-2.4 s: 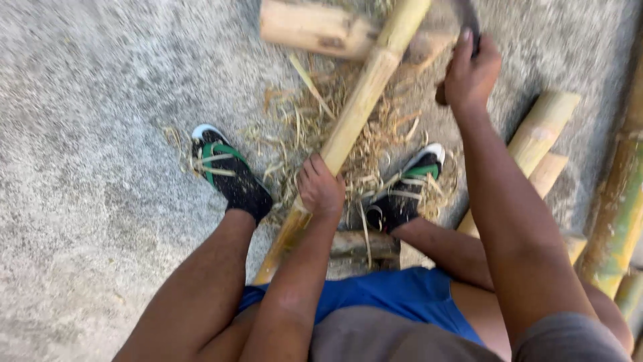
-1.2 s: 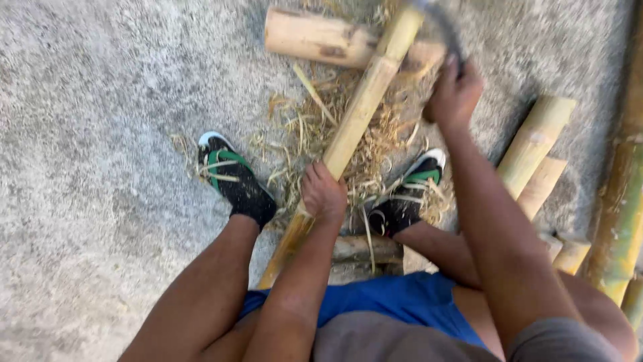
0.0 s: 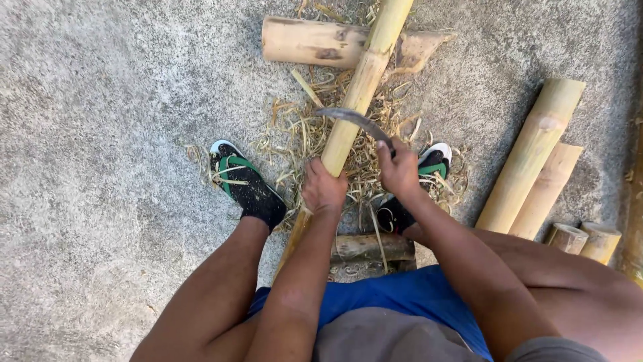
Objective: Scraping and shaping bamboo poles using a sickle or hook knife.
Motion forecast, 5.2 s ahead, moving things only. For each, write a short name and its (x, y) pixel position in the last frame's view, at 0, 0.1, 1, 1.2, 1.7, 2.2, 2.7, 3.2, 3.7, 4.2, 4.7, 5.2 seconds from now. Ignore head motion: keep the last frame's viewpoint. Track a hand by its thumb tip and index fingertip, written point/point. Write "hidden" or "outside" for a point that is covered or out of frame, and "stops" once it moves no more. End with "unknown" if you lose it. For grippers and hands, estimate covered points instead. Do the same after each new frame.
long bamboo pole: (348, 123) (348, 119) (368, 55) (365, 56) (353, 107) (359, 108) (356, 111) (358, 111) (366, 63) (365, 62) (367, 64) (362, 65)
curved sickle: (368, 125) (381, 104) (425, 86) (417, 94) (419, 97) (422, 101) (423, 100) (432, 84) (435, 79) (432, 90) stops
left hand: (341, 170)/(317, 160) (340, 169)/(318, 159) (382, 61)/(350, 56) (377, 61)/(354, 61) (379, 56)/(367, 66) (384, 55)/(369, 69) (385, 59)/(372, 75) (388, 57)/(373, 77) (384, 57)/(367, 76) (387, 59)/(365, 71) (388, 60)/(367, 74) (387, 60)/(371, 77)
right hand: (382, 141)/(384, 151) (392, 128)/(392, 140) (440, 103)/(450, 99) (448, 104)/(452, 97) (445, 99)/(456, 99) (444, 111)/(451, 107) (441, 111)/(448, 116) (469, 70)/(484, 71) (466, 81)/(474, 86) (458, 99)/(461, 94) (452, 95)/(458, 97) (460, 75)/(476, 85)

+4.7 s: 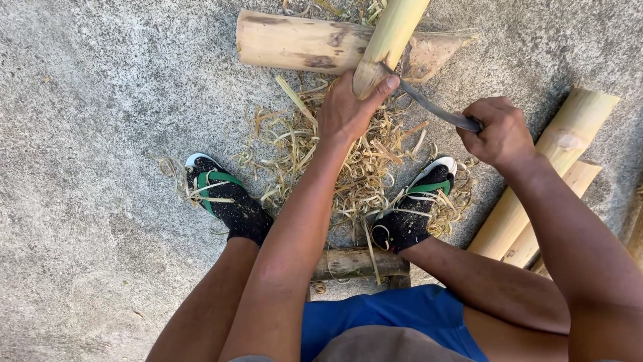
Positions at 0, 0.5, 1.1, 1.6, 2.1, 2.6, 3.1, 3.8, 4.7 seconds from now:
curved sickle: (438, 112) (434, 114) (435, 115) (431, 107) (443, 112) (457, 96) (452, 101) (458, 98) (439, 79)
right hand: (460, 120)/(466, 123) (471, 101)/(487, 113) (468, 108)/(481, 118) (463, 106)/(474, 115) (480, 97)/(502, 111) (511, 70)/(519, 62) (497, 75)/(506, 70) (505, 81)/(517, 73) (468, 93)/(472, 101)

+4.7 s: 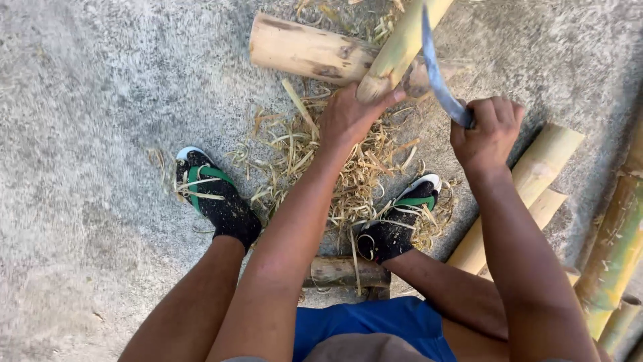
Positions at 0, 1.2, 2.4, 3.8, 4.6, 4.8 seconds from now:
curved sickle: (442, 93) (434, 125) (443, 120) (426, 137) (448, 116) (432, 128)
left hand: (401, 92)/(373, 98) (400, 86)/(371, 97) (394, 95)/(364, 89) (393, 95)/(363, 85) (393, 87)/(369, 87) (395, 88)/(368, 89)
right hand: (467, 109)/(471, 117) (469, 119)/(480, 136) (471, 116)/(491, 128) (449, 140)/(459, 149) (481, 114)/(488, 129) (460, 122)/(470, 136)

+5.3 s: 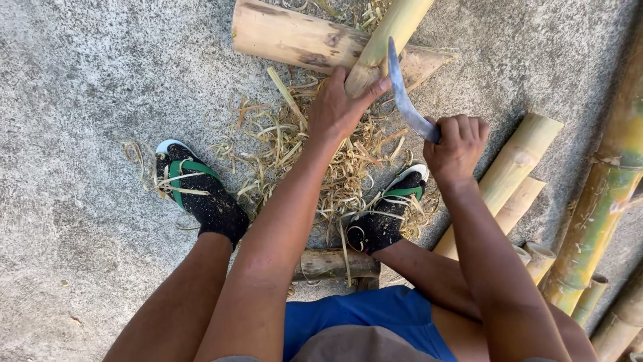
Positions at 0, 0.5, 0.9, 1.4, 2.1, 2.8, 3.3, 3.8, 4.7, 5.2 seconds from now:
long bamboo pole: (360, 82) (359, 85) (358, 85) (358, 84) (372, 71) (358, 117) (347, 116) (350, 110) (352, 110) (333, 130)
curved sickle: (409, 112) (414, 119) (414, 118) (415, 109) (457, 89) (473, 114) (370, 98) (389, 71) (406, 49) (407, 79)
left hand: (384, 83)/(354, 81) (382, 89)/(354, 77) (380, 89)/(353, 74) (385, 84)/(353, 82) (390, 66)/(361, 54) (352, 106)/(326, 109) (338, 169)/(311, 155) (336, 169)/(308, 157) (341, 173)/(316, 154) (300, 229)/(266, 211)
right hand: (432, 118)/(440, 128) (439, 111)/(454, 122) (441, 105)/(458, 119) (443, 100)/(460, 112) (471, 112)/(475, 118) (461, 130)/(469, 126) (407, 97)/(414, 99) (431, 76)/(441, 90) (423, 76)/(404, 92) (412, 109)/(398, 123)

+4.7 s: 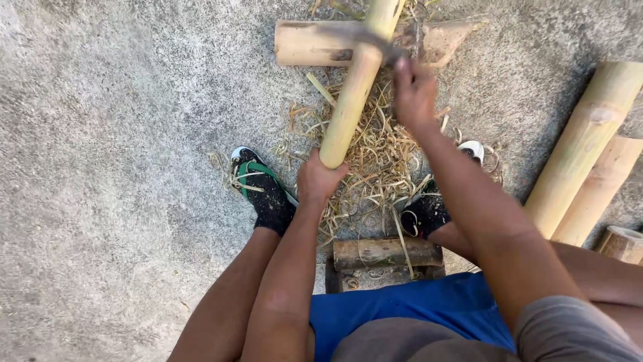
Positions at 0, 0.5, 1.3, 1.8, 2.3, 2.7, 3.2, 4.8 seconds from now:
long bamboo pole: (349, 109) (342, 131) (358, 102) (356, 113) (370, 100) (378, 94) (381, 93) (382, 115)
curved sickle: (378, 42) (389, 69) (484, 114) (510, 148) (512, 140) (547, 92) (494, 89) outside
left hand: (347, 167)/(325, 154) (326, 228)/(293, 212) (368, 165)/(350, 153) (381, 174)/(350, 163) (396, 194)/(362, 179) (403, 207)/(366, 185) (397, 191)/(359, 165) unknown
right hand: (398, 60)/(391, 81) (402, 94)/(395, 111) (498, 139)/(475, 154) (518, 176)/(492, 183) (522, 162)/(507, 169) (542, 123)/(541, 128) (499, 118)/(493, 123) outside

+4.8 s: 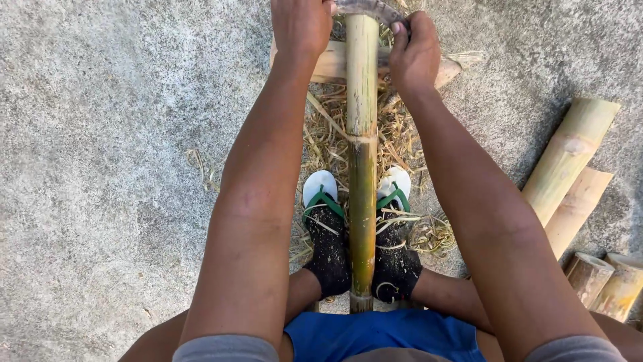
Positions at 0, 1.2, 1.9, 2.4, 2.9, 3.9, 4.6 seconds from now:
long bamboo pole: (362, 131) (362, 131) (362, 131) (362, 131) (362, 131) (362, 131) (364, 150)
curved sickle: (382, 12) (374, 146) (380, 138) (379, 66) (381, 116) (386, 204) (390, 57)
right hand: (397, 23)/(405, 32) (395, 149)/(400, 150) (398, 146)/(404, 148) (396, 72)/(404, 77) (408, 45)/(409, 42) (405, 214)/(410, 213) (415, 74)/(416, 82)

